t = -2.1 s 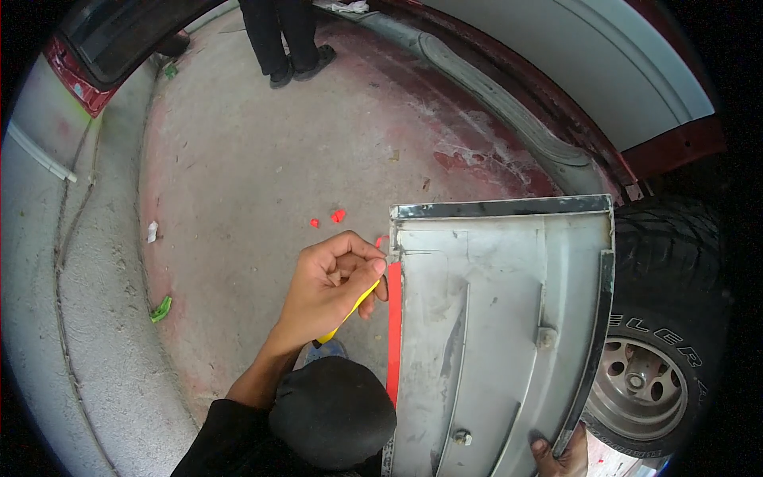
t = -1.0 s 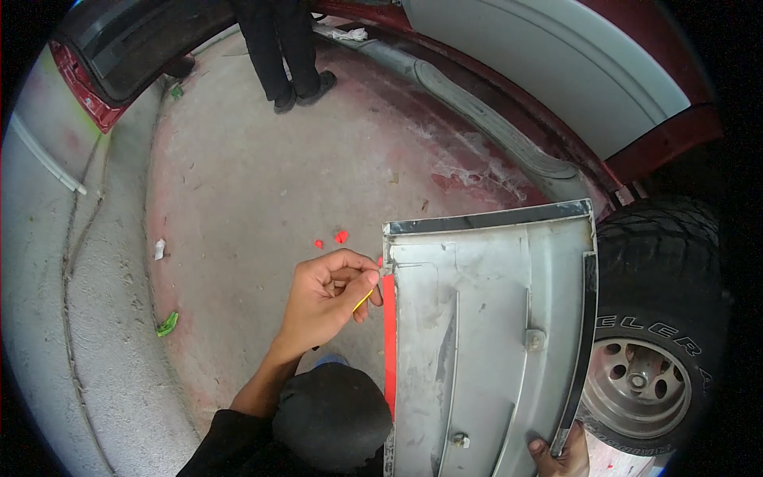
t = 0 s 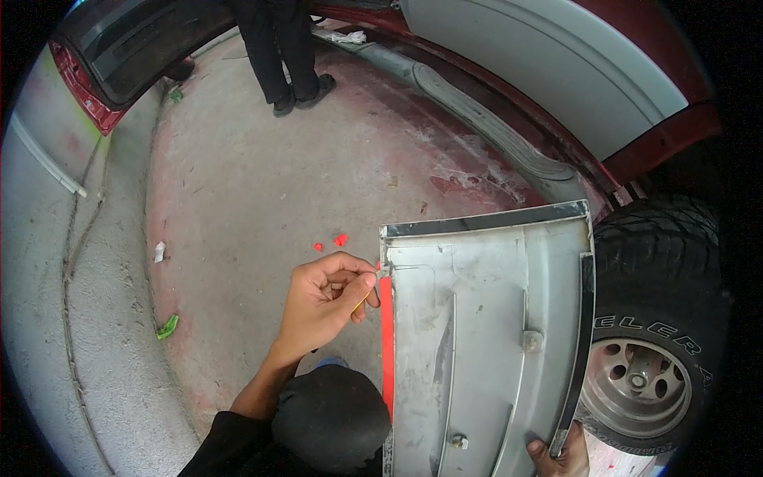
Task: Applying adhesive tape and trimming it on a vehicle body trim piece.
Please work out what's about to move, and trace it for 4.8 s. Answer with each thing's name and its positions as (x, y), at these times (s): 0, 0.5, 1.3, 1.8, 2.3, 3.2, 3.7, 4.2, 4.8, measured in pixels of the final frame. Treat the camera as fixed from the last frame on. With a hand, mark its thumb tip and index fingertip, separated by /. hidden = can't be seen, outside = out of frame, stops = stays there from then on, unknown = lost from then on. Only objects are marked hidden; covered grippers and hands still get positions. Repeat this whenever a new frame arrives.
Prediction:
yellow utility knife: hidden hidden (353, 306) (347, 287) (339, 296) (340, 291) (338, 290) (339, 288) (277, 264)

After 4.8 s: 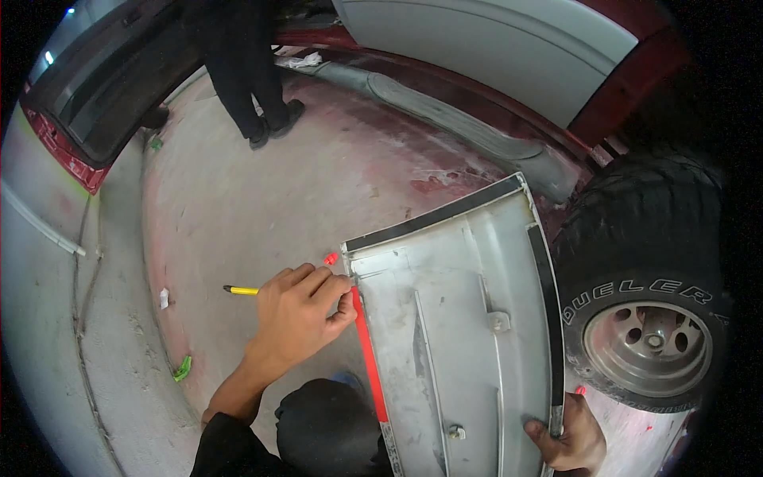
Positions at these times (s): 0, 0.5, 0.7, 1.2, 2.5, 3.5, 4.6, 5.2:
yellow utility knife: (253, 291) (255, 293) (304, 301) (297, 295) (303, 289) (299, 292) (290, 285) (297, 284)
left hand: (340, 293)/(339, 292) (338, 304)/(339, 302) (329, 292)/(331, 287) (331, 284)/(340, 280) (331, 286)/(338, 282) (329, 289)/(336, 286) (316, 285)/(316, 277) (320, 286)/(327, 280)
right hand: (528, 428)/(534, 395) (522, 435)/(538, 392) (526, 434)/(533, 396) (531, 428)/(528, 404) (528, 430)/(525, 413) stops

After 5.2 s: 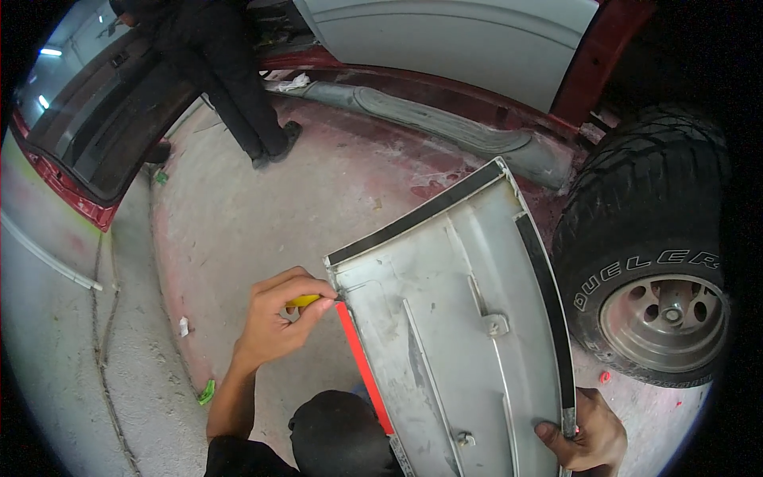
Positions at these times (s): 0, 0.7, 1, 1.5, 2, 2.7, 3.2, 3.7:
yellow utility knife: (302, 301) (302, 302) (305, 305) (298, 308) (305, 302) (264, 290) (275, 302) hidden
left hand: (324, 300)/(329, 294) (325, 302)/(331, 295) (327, 305)/(334, 297) (327, 303)/(328, 296) (330, 310)/(326, 298) (348, 306)/(344, 298) (344, 311)/(349, 297) unknown
right hand: (542, 422)/(540, 409) (543, 420)/(540, 410) (542, 419)/(539, 408) (545, 416)/(539, 403) (543, 416)/(537, 403) (540, 416)/(537, 389) (540, 406)/(535, 384) (545, 422)/(546, 381)

